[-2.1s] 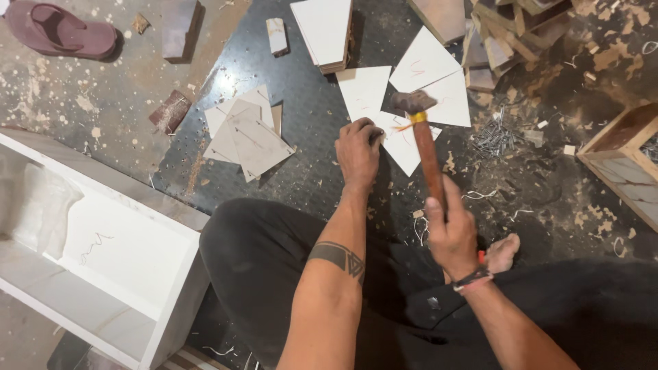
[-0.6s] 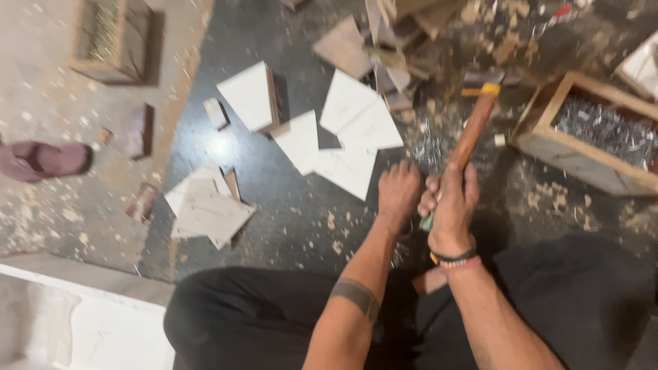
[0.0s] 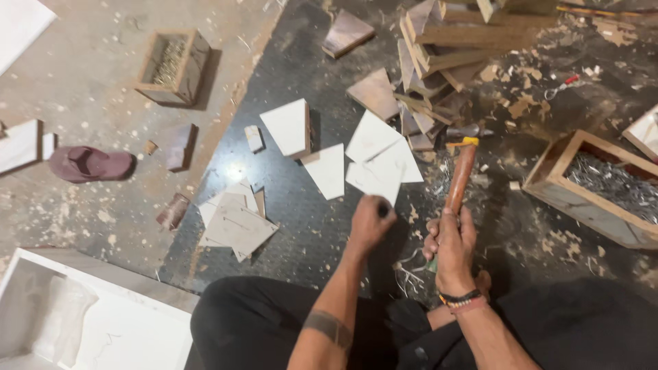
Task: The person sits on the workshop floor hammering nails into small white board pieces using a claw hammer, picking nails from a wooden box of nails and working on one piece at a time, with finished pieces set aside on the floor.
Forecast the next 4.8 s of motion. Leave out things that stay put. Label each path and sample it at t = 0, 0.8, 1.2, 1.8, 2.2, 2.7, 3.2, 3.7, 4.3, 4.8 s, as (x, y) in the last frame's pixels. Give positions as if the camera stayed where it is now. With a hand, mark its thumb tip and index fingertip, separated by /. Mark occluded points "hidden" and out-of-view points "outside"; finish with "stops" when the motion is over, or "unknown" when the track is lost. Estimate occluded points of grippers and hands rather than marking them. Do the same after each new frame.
wooden-handled hammer: (458, 187) (428, 216) (420, 224) (419, 229) (422, 226) (434, 214) (431, 215) (419, 219) (432, 204) (414, 181)
white trapezoid board piece: (376, 177) (365, 179) (361, 178) (358, 175) (360, 175) (365, 175) (363, 173) (366, 171) (370, 175) (364, 178)
left hand: (391, 211)/(384, 206) (388, 200)/(389, 193) (388, 201)/(386, 188) (388, 199)/(383, 181) (390, 199)/(382, 181) (391, 196)/(386, 180) (390, 194)/(381, 178) (387, 194)/(382, 176) (384, 192)/(383, 186) (365, 193)/(364, 185)
right hand: (447, 210)/(443, 206) (423, 247)/(425, 234) (421, 262)/(433, 244) (422, 264)/(435, 243) (425, 263)/(438, 242) (433, 246)/(439, 236) (432, 251)/(446, 230) (427, 252)/(435, 231) (425, 232)/(434, 219) (403, 189)/(415, 175)

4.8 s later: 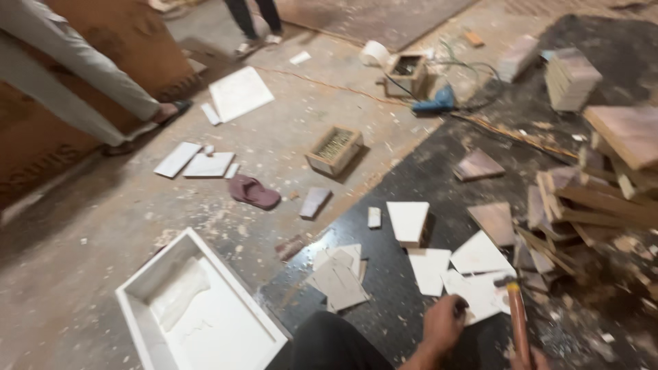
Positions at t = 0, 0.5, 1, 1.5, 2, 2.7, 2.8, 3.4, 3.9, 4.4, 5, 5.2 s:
wooden-handled hammer: (519, 324) (504, 327) (505, 332) (505, 337) (513, 340) (523, 338) (527, 340) (565, 343) (601, 351) (615, 355) (629, 368) (595, 357)
white trapezoid board piece: (473, 294) (468, 293) (470, 297) (469, 294) (426, 266) (385, 267) stops
white trapezoid board piece: (429, 269) (429, 269) (429, 269) (429, 269) (429, 269) (433, 270) (434, 269) (449, 289) (461, 320) (448, 304) stops
left hand: (464, 311)/(464, 303) (462, 313)/(460, 305) (463, 313)/(460, 306) (464, 312)/(462, 306) (414, 259)/(411, 252) (429, 301)/(429, 276) (439, 317)/(438, 288) (455, 329)/(463, 307) (472, 354)/(474, 339) (482, 325)/(483, 309) (532, 341)/(529, 337) (486, 315)/(482, 309)
right hand: (506, 327)/(522, 319) (496, 336)/(510, 332) (493, 351)/(502, 348) (497, 363)/(504, 358) (502, 362)/(506, 358) (511, 367)/(517, 365) (513, 367)/(520, 363) (541, 362)/(546, 355) (565, 365)/(573, 360) (575, 366)/(583, 361) (589, 369)/(597, 366) (562, 364)/(568, 360)

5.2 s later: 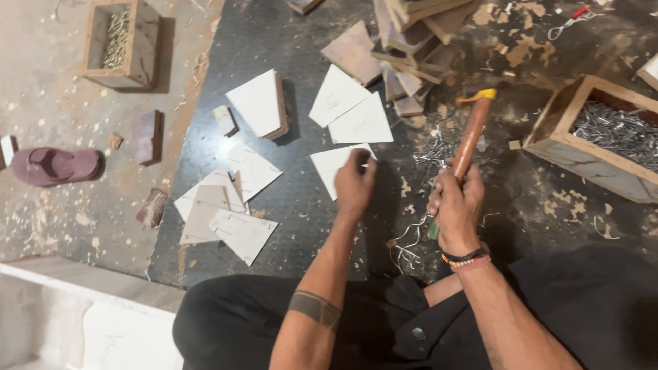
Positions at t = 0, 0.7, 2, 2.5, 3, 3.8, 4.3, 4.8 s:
wooden-handled hammer: (467, 149) (424, 168) (402, 181) (417, 162) (458, 147) (426, 158) (389, 177) (367, 182)
white trapezoid board piece: (333, 166) (354, 163) (354, 165) (349, 165) (343, 171) (345, 168) (341, 171) (340, 172)
left hand: (373, 158)/(368, 153) (357, 147)/(355, 140) (366, 153)/(364, 147) (364, 153)/(361, 140) (426, 169)/(425, 160) (330, 156)/(327, 148) (333, 158)/(329, 151) (335, 157)/(330, 151)
right hand: (443, 172)/(447, 163) (414, 194)/(422, 179) (406, 205)/(415, 183) (416, 191)/(416, 174) (450, 175)/(443, 159) (422, 182)/(418, 174) (390, 203)/(394, 184) (372, 202)/(377, 182)

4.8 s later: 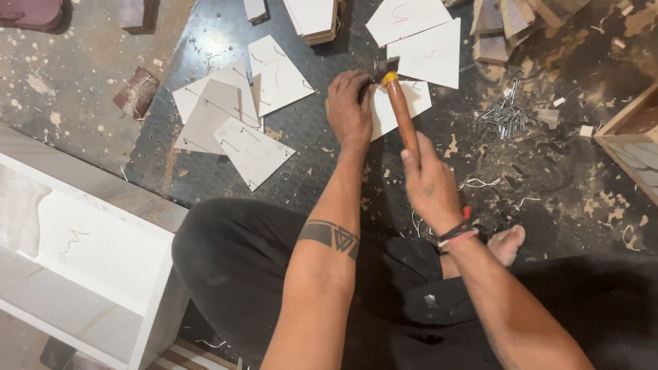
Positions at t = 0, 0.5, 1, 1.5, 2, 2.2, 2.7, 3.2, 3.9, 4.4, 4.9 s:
wooden-handled hammer: (406, 125) (436, 120) (530, 113) (519, 114) (491, 124) (472, 135) (453, 143) (461, 148) (537, 138) (525, 132) (490, 128)
white trapezoid board piece: (393, 105) (395, 100) (415, 89) (415, 89) (415, 89) (407, 74) (401, 76) (398, 80) stops
left hand: (372, 85)/(368, 76) (370, 84)/(368, 74) (463, 113)/(469, 97) (436, 122)/(427, 116) (403, 95)/(402, 86) (412, 95)/(411, 84) (412, 102)/(412, 94) (415, 102)/(413, 95) (461, 124)/(468, 111) (462, 123)/(460, 118) (378, 92)/(378, 85)
right hand: (407, 149)/(416, 128) (430, 146)/(435, 125) (511, 140)/(504, 128) (500, 140)/(495, 131) (476, 147)/(470, 142) (460, 158)/(457, 146) (445, 174)/(456, 154) (449, 182)/(462, 158) (518, 158)/(512, 142) (508, 154)/(500, 136) (477, 152)/(470, 135)

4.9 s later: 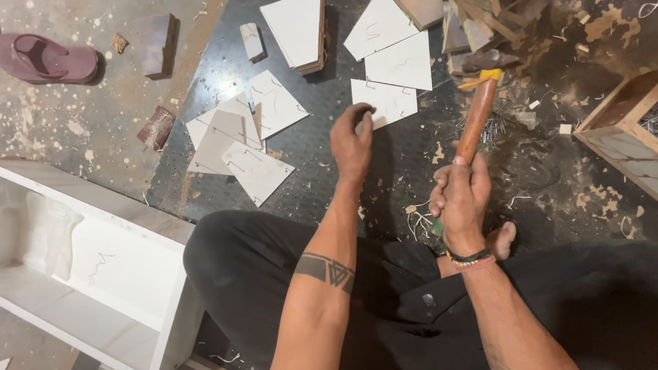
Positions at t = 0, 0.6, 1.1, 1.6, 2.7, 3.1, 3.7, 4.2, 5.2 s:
wooden-handled hammer: (471, 136) (433, 144) (413, 163) (405, 165) (461, 138) (466, 136) (544, 139) (514, 136) (442, 151)
white trapezoid board piece: (382, 102) (382, 103) (383, 104) (385, 102) (285, 98) stops
white trapezoid board piece: (401, 63) (401, 63) (401, 63) (401, 63) (401, 63) (401, 63) (403, 83) (396, 88) (389, 86)
left hand: (368, 113)/(368, 106) (371, 131)/(367, 124) (372, 129)/(369, 123) (371, 132)/(370, 122) (298, 121)/(287, 114) (396, 115)/(385, 78) (390, 124)/(388, 102) (440, 142)/(441, 137) (405, 108)/(404, 101)
right hand: (460, 158)/(454, 144) (427, 172)/(425, 158) (414, 186)/(420, 162) (409, 188)/(416, 165) (452, 155)/(444, 149) (456, 152)/(448, 144) (527, 151)/(519, 141) (499, 150)/(489, 141) (440, 163)/(428, 162)

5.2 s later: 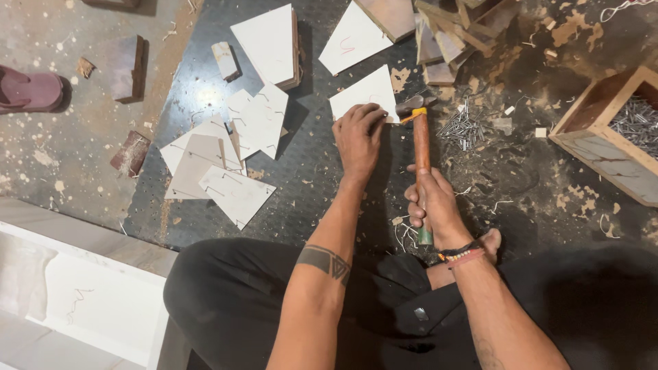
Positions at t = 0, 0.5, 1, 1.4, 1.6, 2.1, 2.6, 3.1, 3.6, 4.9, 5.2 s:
wooden-handled hammer: (423, 159) (433, 151) (438, 162) (434, 155) (479, 137) (494, 138) (491, 137) (484, 137) (455, 139) (391, 149) (395, 147)
left hand: (384, 118)/(382, 111) (389, 122)/(388, 115) (390, 124)/(389, 117) (389, 122)/(388, 113) (405, 128)/(406, 114) (435, 154)/(435, 148) (443, 153)/(444, 144) (410, 143)/(400, 132) (337, 116)/(331, 106) (350, 118)/(346, 111) (350, 117)/(348, 109)
right hand: (422, 171)/(409, 170) (427, 182)/(434, 163) (430, 193)/(439, 171) (432, 178)/(438, 163) (466, 162)/(461, 153) (479, 160)/(470, 147) (474, 158)/(467, 146) (465, 155)/(462, 146) (441, 158)/(438, 148) (390, 173)/(401, 151) (394, 179)/(405, 153)

